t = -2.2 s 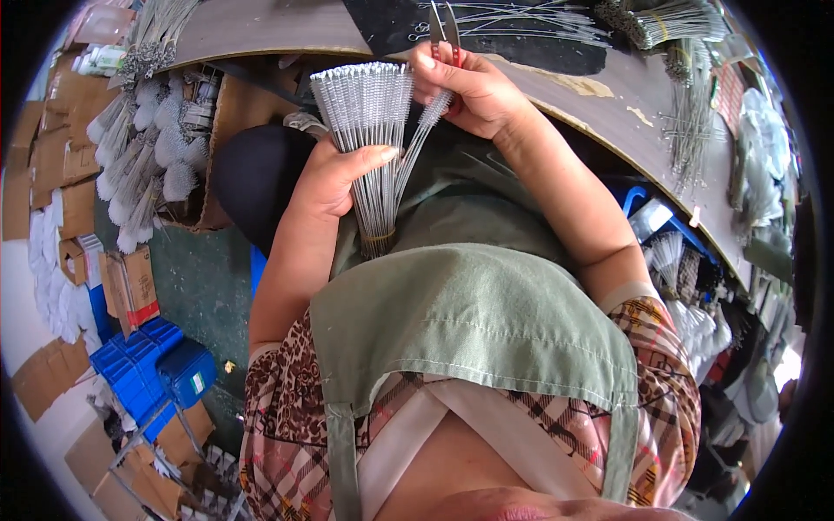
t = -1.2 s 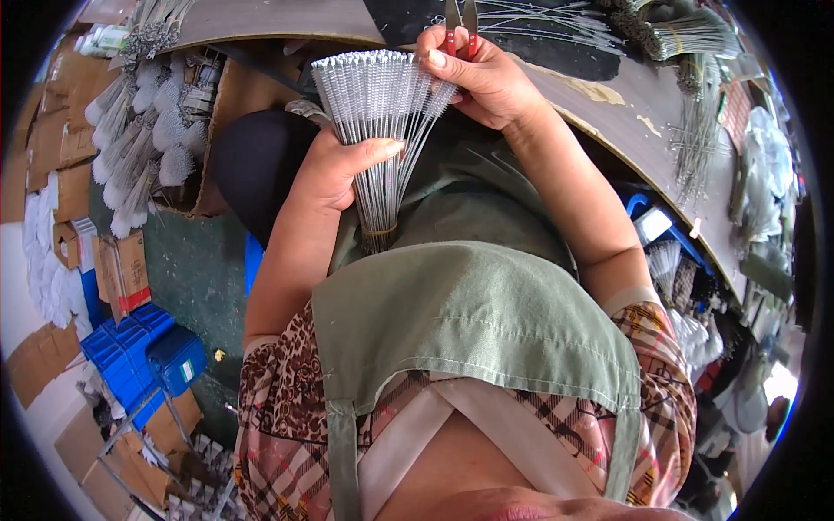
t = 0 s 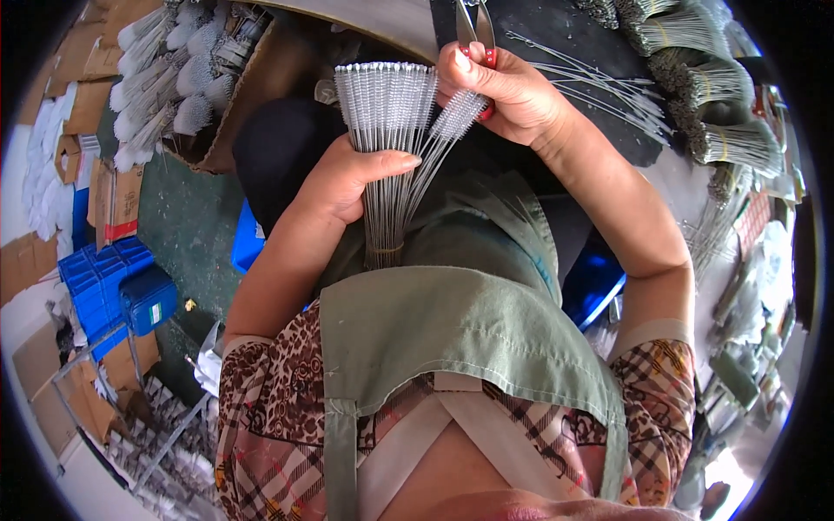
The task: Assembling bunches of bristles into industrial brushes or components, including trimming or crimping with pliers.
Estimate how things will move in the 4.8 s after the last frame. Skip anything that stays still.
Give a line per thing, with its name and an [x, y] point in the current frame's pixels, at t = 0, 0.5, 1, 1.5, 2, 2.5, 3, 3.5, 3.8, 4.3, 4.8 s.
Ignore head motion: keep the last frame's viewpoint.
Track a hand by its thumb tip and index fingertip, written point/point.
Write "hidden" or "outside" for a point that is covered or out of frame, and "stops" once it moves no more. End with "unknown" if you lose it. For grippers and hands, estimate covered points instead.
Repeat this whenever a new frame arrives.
bundle of thin wire brushes with white bristles: [391, 143] [416, 142] [418, 141] [411, 149] [398, 152] [397, 154] [392, 163] [401, 151] [402, 147] [396, 146] [403, 151]
red-handled thread snips: [477, 42] [505, 24] [510, 30] [509, 28] [518, 35] [506, 33] [488, 33] [490, 36] [497, 37] [499, 36] [501, 48]
left hand: [408, 159]/[412, 141] [442, 152]/[443, 124] [438, 166]/[432, 137] [438, 175]/[446, 120] [425, 163]/[426, 130] [415, 158]/[420, 145] [410, 169]/[417, 145] [418, 162]/[420, 137] stops
right hand: [453, 67]/[450, 80] [510, 50]/[472, 60] [494, 50]/[483, 53] [482, 67]/[477, 59] [473, 75]/[471, 62] [463, 74]/[452, 63] [446, 81]/[441, 67] [455, 81]/[453, 71] [460, 68]/[452, 68] [456, 85]/[456, 67] [463, 84]/[457, 77]

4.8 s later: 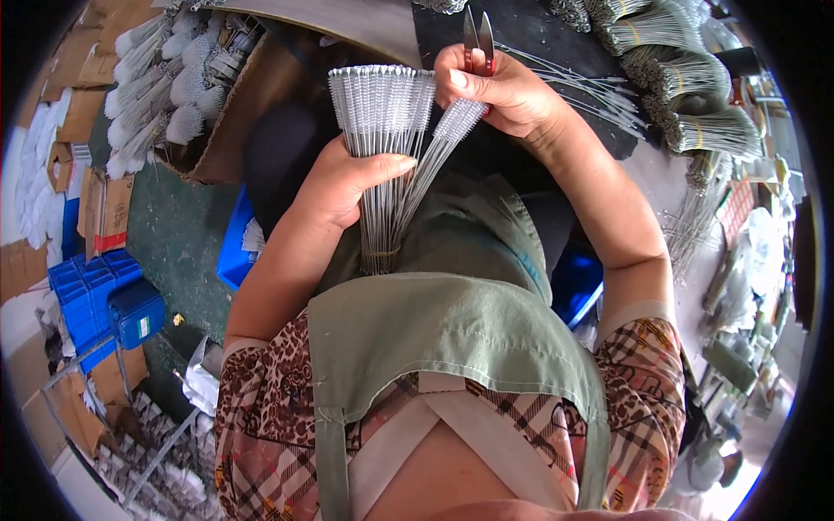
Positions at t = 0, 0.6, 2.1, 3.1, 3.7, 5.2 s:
bundle of thin wire brushes with white bristles: [388, 150] [379, 152] [409, 156] stops
red-handled thread snips: [478, 51] [471, 49] [459, 44] [464, 50] [457, 50] [463, 54]
left hand: [402, 158]/[408, 140] [401, 159]/[403, 139] [425, 163]/[425, 146] [415, 159]/[418, 147] [412, 156]/[415, 139] [409, 155]/[407, 143]

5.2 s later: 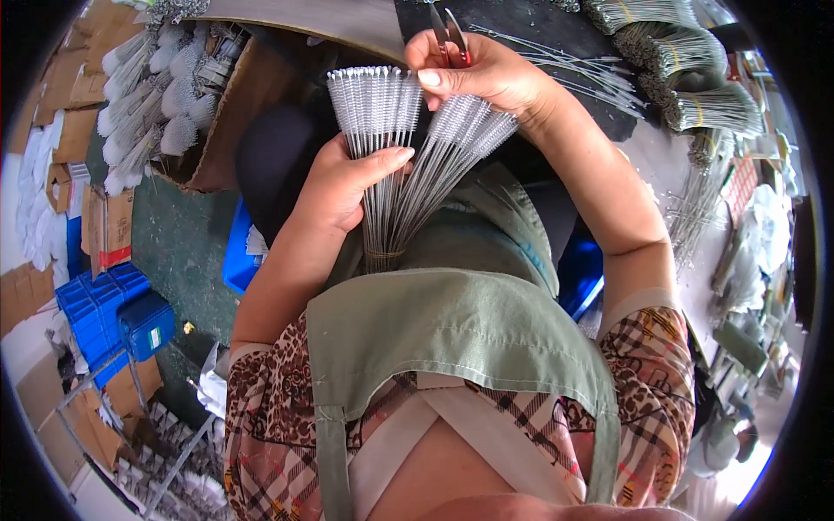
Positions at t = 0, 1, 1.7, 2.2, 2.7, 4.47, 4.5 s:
red-handled thread snips: [451, 43] [450, 39] [450, 36] [446, 35] [433, 34] stops
right hand: [424, 83]/[428, 86] [419, 83]/[412, 68] [421, 81]/[418, 73] [409, 57]/[420, 71] [409, 88]/[415, 78] [407, 80]/[412, 78] [407, 78]/[413, 77]

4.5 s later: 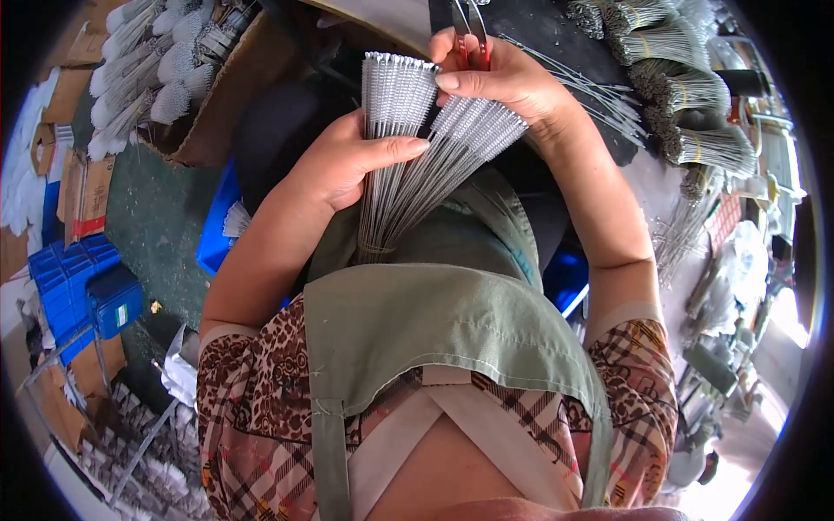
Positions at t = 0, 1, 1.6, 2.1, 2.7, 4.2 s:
red-handled thread snips: [472, 36] [457, 20] [487, 37] [490, 54] stops
left hand: [419, 139]/[425, 118] [428, 147]/[435, 120] [422, 142]/[426, 125] [427, 144]/[428, 127] [426, 146]/[434, 124] [419, 154]/[420, 135]
right hand: [442, 74]/[443, 74] [430, 34]/[443, 61] [451, 84]/[456, 77] [455, 85]/[462, 89] [459, 88]/[450, 86] [451, 97]/[450, 84]

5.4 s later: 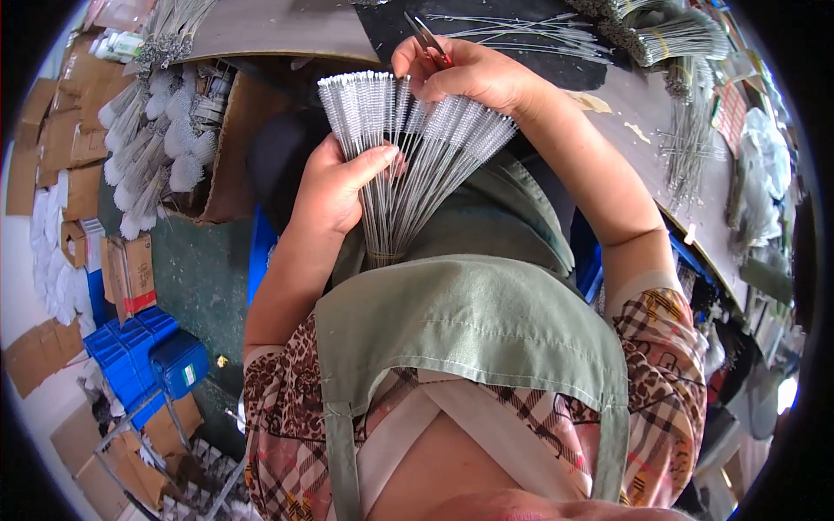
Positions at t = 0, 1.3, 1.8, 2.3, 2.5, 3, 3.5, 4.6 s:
red-handled thread snips: [430, 44] [425, 39] [426, 40] [425, 51] [425, 54] [423, 43] [424, 49] [391, 41]
right hand: [419, 94]/[405, 81] [395, 92]/[411, 90] [399, 96]/[404, 88] [396, 88]/[411, 94] [396, 92]/[411, 93] [393, 77]/[404, 87] [400, 86]/[405, 89] [367, 91]/[380, 86]

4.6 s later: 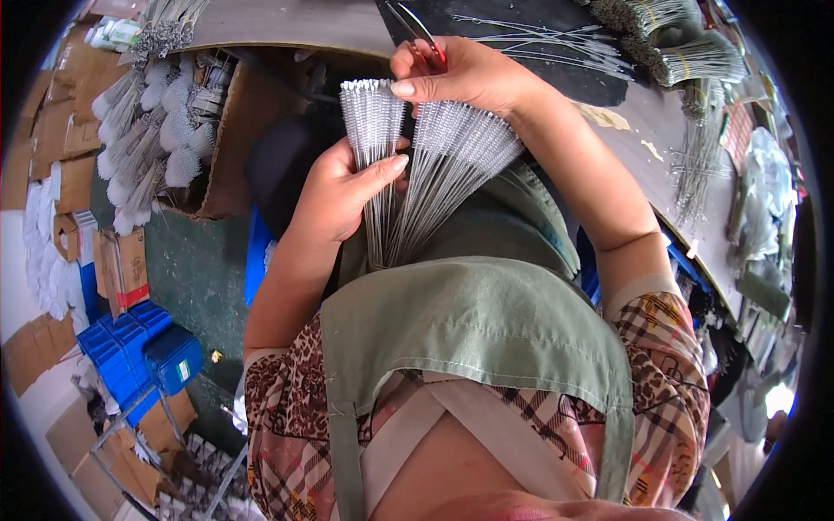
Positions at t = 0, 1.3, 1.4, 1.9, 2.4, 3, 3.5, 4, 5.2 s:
bundle of thin wire brushes with white bristles: [409, 159] [416, 156] [426, 158] [419, 159] [424, 150] stops
red-handled thread snips: [422, 42] [417, 12] [408, 23] [422, 43] [394, 10] [424, 34] [422, 42] [436, 49] [421, 48]
left hand: [401, 157]/[399, 146] [406, 143]/[398, 135] [414, 145]/[406, 135] [397, 155]/[388, 142] [415, 149]/[409, 137] [411, 148]/[404, 135] [414, 149]/[412, 132] [417, 146]/[409, 134] [404, 140]/[408, 129]
right hand: [395, 94]/[406, 89] [388, 84]/[397, 71] [390, 95]/[411, 75] [408, 95]/[397, 79] [382, 47]/[382, 57] [404, 89]/[418, 79] [409, 87]/[425, 81] [423, 102]/[427, 91] [420, 87]/[409, 74]

